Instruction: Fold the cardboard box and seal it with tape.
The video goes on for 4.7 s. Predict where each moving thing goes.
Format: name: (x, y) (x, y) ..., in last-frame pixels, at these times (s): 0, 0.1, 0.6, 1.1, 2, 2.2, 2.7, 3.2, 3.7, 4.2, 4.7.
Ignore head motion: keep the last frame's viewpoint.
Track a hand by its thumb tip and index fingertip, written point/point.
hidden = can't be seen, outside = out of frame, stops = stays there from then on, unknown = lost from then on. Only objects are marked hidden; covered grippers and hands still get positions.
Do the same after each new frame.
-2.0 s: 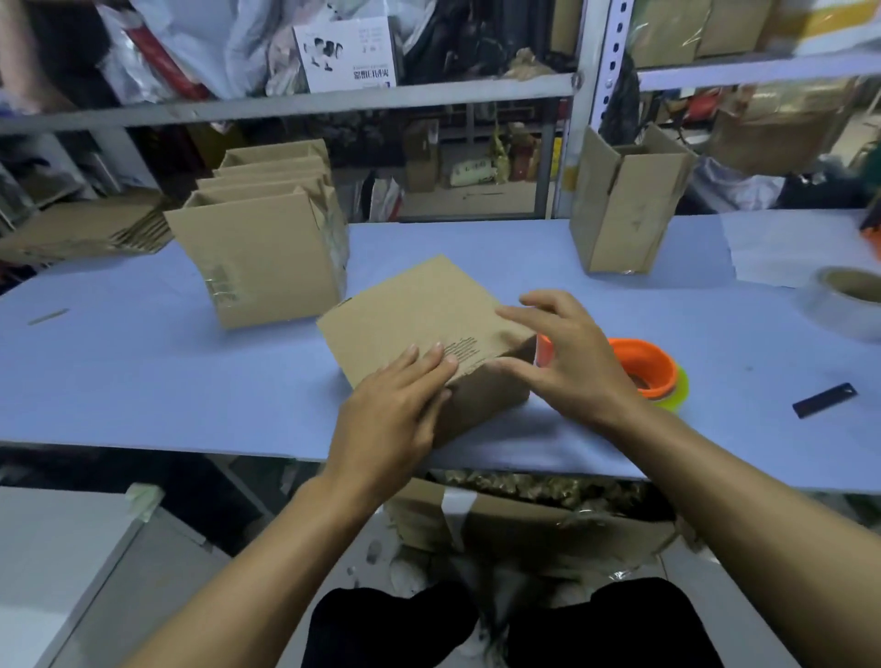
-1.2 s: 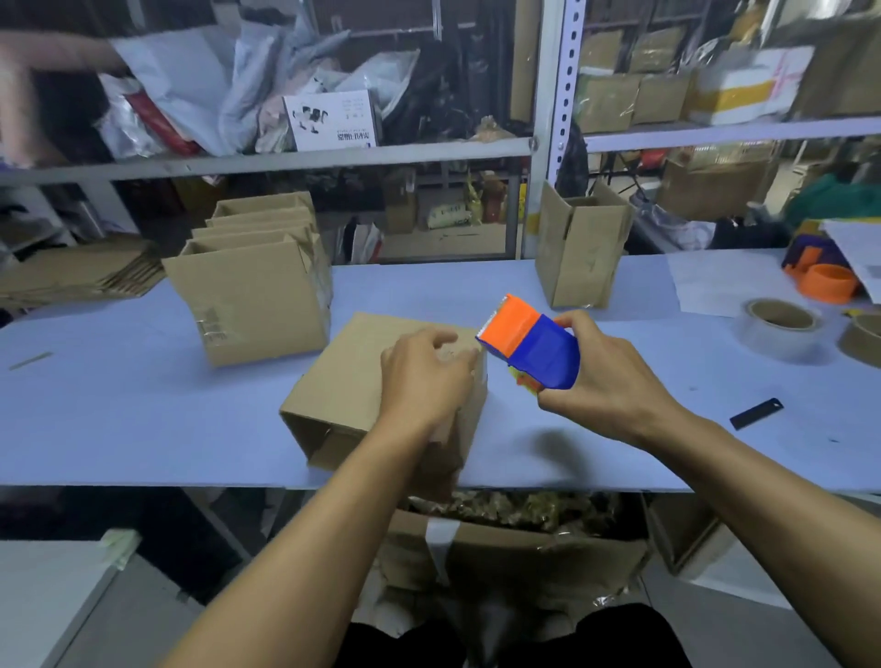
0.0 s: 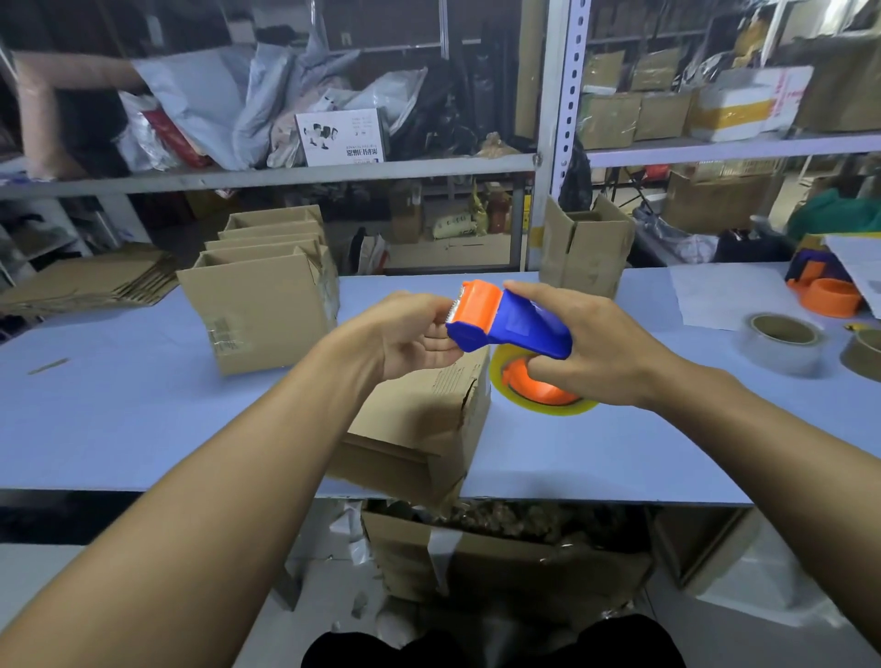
small brown cardboard box: (406, 417) (406, 417) (406, 417) (393, 409) (394, 403) (398, 405) (398, 405) (394, 401) (406, 408) (406, 408) (396, 407)
orange and blue tape dispenser: (526, 344) (525, 343) (536, 385) (538, 396) (535, 404) (561, 414) (550, 422) (548, 436) (566, 366) (534, 359) (534, 423)
left hand: (453, 313)/(465, 322) (456, 313)/(464, 321) (416, 326)/(422, 333) (413, 345)/(412, 353) (470, 392)/(452, 388) (460, 393)/(449, 390) (474, 388)/(454, 370) (469, 374)/(462, 350) (469, 305)/(454, 295) (477, 325)/(485, 340) (415, 359)/(394, 388)
right hand: (528, 356)/(506, 278) (526, 354)/(506, 276) (523, 390)/(517, 313) (534, 394)/(517, 329) (512, 397)/(515, 352) (538, 407)/(537, 361) (499, 413)/(522, 388) (486, 416)/(525, 407) (542, 350)/(558, 321) (514, 367)/(527, 303) (522, 419)/(512, 353)

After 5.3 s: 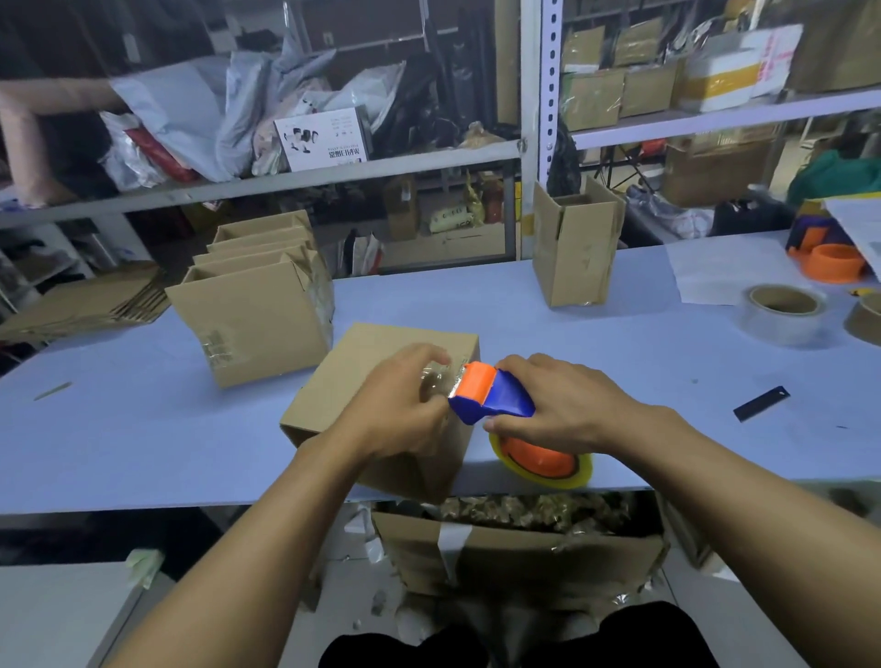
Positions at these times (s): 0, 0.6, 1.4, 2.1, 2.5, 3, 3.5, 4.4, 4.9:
small brown cardboard box: (385, 408) (387, 407) (382, 401) (383, 395) (383, 396) (389, 404) (385, 392) (389, 386) (390, 383)
orange and blue tape dispenser: (520, 420) (569, 442) (511, 440) (504, 442) (536, 408) (547, 398) stops
left hand: (437, 389)/(446, 361) (447, 408)/(453, 355) (440, 396)/(444, 379) (443, 384)/(435, 393) (435, 397)/(447, 363) (401, 450)/(415, 398) (390, 416)/(394, 417) (411, 442)/(393, 378) (394, 430)/(381, 377)
right hand: (482, 415)/(494, 370) (521, 431)/(534, 396) (455, 424)/(475, 404) (443, 422)/(474, 405) (483, 400)/(513, 374) (487, 409)/(470, 351) (401, 402)/(418, 411) (404, 426)/(410, 382) (400, 426)/(406, 354)

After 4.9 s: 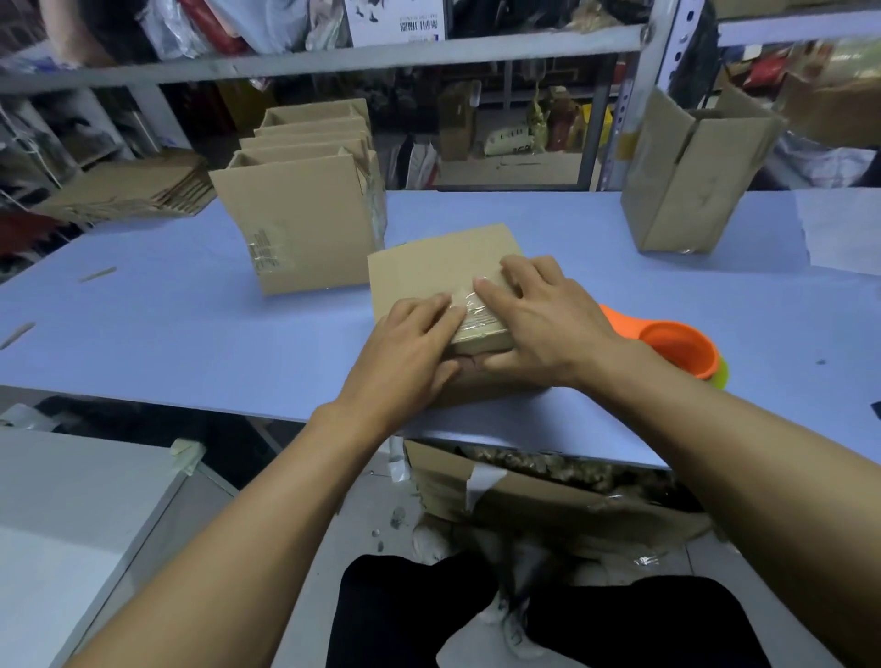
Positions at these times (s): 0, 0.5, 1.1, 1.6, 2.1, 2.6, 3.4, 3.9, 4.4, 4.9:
small brown cardboard box: (457, 314) (455, 310) (461, 306) (458, 307) (475, 313) (499, 264) (482, 320) (487, 315) (496, 318) (491, 322)
orange and blue tape dispenser: (655, 353) (655, 353) (655, 353) (655, 353) (655, 353) (655, 353) (655, 353) (655, 353) (655, 353) (676, 341)
left hand: (456, 367)/(447, 305) (469, 355)/(473, 312) (457, 341)/(468, 316) (458, 375)/(457, 298) (478, 290)/(492, 274) (414, 250)/(410, 256) (423, 372)/(427, 274) (470, 368)/(492, 339) (490, 354)/(497, 327) (539, 353)/(539, 337)
right hand: (469, 365)/(480, 283) (475, 359)/(467, 296) (497, 333)/(481, 308) (501, 356)/(483, 297) (509, 375)/(482, 267) (580, 247)/(572, 200) (519, 356)/(497, 287) (507, 350)/(498, 333) (535, 345)/(527, 320) (658, 361)/(659, 308)

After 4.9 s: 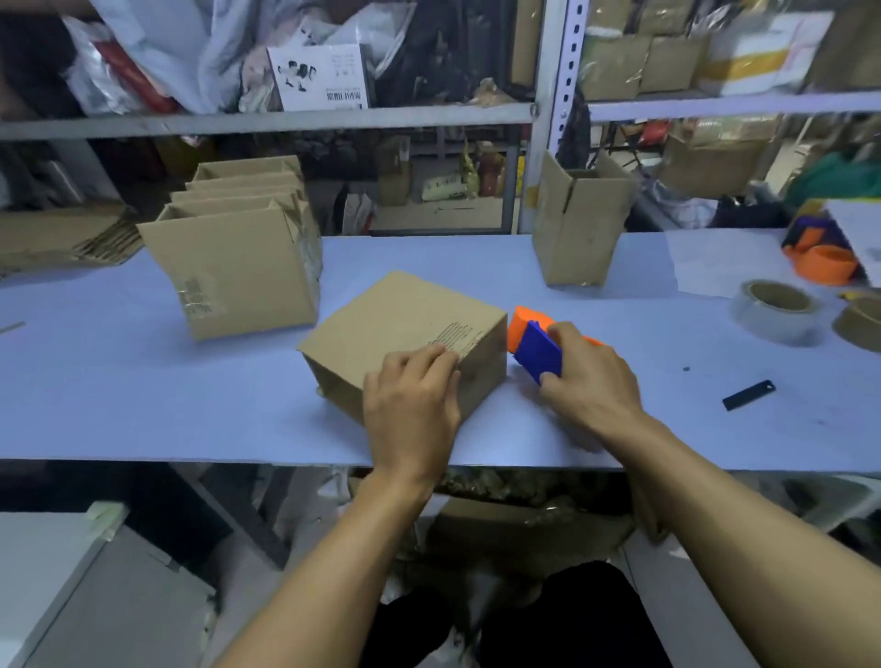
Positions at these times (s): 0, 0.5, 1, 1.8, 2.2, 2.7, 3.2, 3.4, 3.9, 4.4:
small brown cardboard box: (406, 351) (420, 360) (420, 360) (413, 355) (410, 351) (420, 350) (412, 347) (413, 348) (414, 349) (424, 357)
orange and blue tape dispenser: (560, 358) (544, 326) (558, 326) (548, 374) (548, 374) (558, 394) (548, 388) (545, 394) (557, 409) (561, 328)
left hand: (452, 377)/(452, 362) (506, 240)/(507, 272) (480, 275)/(494, 291) (409, 292)/(383, 286) (474, 350)/(471, 322) (487, 340)/(460, 341) (480, 331)/(468, 310) (479, 333)/(467, 311) (484, 339)/(470, 309) (473, 284)/(472, 269)
right hand: (553, 377)/(552, 332) (553, 367)/(554, 291) (554, 353)/(560, 281) (540, 380)/(541, 324) (512, 362)/(520, 305) (506, 370)/(520, 346) (495, 367)/(506, 352) (490, 365)/(508, 355) (495, 376)/(525, 372) (532, 332)/(558, 270)

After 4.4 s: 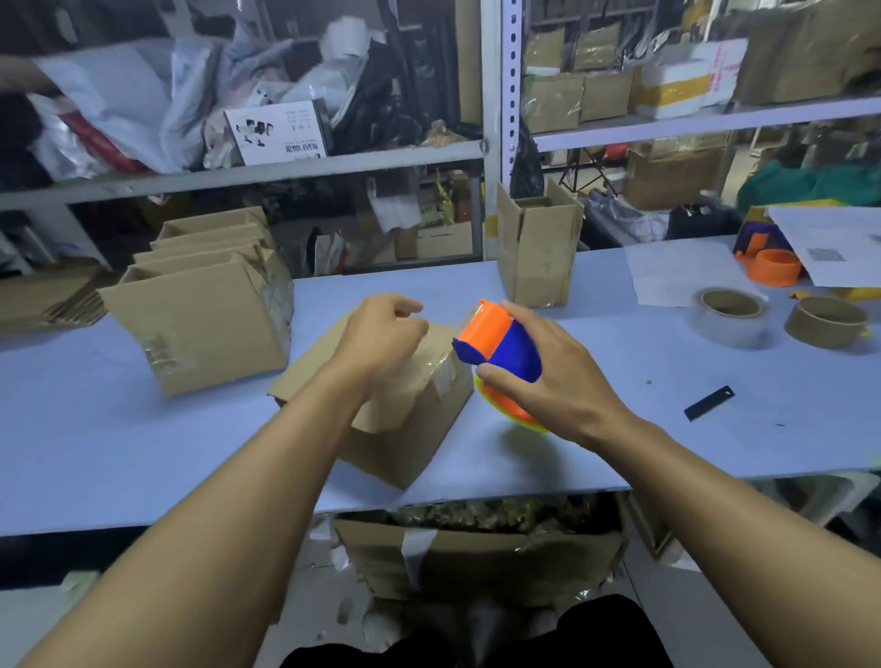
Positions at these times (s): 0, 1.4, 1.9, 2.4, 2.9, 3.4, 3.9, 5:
small brown cardboard box: (383, 397) (371, 395) (372, 396) (368, 392) (367, 393) (367, 393) (352, 408) (366, 398)
orange and blue tape dispenser: (504, 361) (497, 433) (531, 443) (499, 440) (498, 440) (530, 402) (537, 398) (537, 398)
left hand: (424, 322)/(424, 306) (389, 356)/(371, 320) (411, 414)/(416, 353) (425, 392)/(413, 378) (422, 382)/(417, 374) (424, 384)/(415, 368) (372, 441)/(376, 399) (354, 440)/(356, 391)
right hand: (480, 365)/(502, 303) (454, 413)/(466, 371) (485, 416)/(487, 374) (437, 416)/(452, 393) (433, 421)/(457, 401) (489, 383)/(495, 350) (432, 414)/(414, 349) (372, 410)/(383, 394)

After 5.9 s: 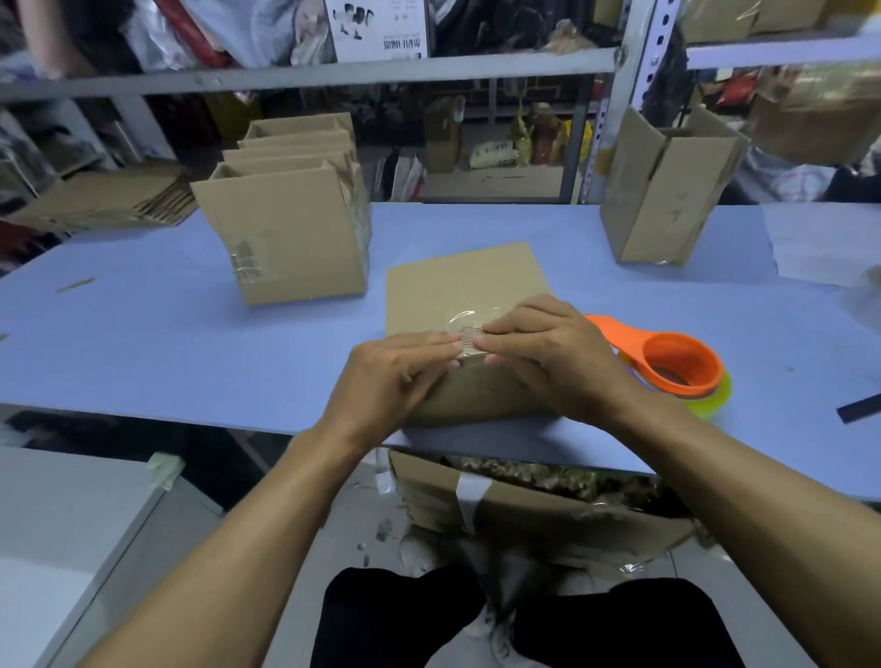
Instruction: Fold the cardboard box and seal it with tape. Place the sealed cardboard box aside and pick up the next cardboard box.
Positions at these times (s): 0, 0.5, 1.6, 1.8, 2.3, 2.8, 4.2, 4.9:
small brown cardboard box: (475, 335) (479, 330) (478, 329) (476, 327) (480, 328) (476, 322) (282, 279) (275, 265)
left hand: (450, 360)/(462, 343) (481, 365)/(458, 306) (479, 346)/(478, 300) (473, 359)/(477, 304) (473, 382)/(447, 291) (457, 296)/(435, 296) (233, 319)/(229, 329) (316, 380)/(289, 365)
right hand: (486, 346)/(475, 336) (482, 367)/(494, 304) (501, 362)/(493, 306) (504, 368)/(493, 310) (490, 379)/(484, 305) (513, 401)/(492, 274) (353, 318)/(341, 278) (418, 349)/(426, 294)

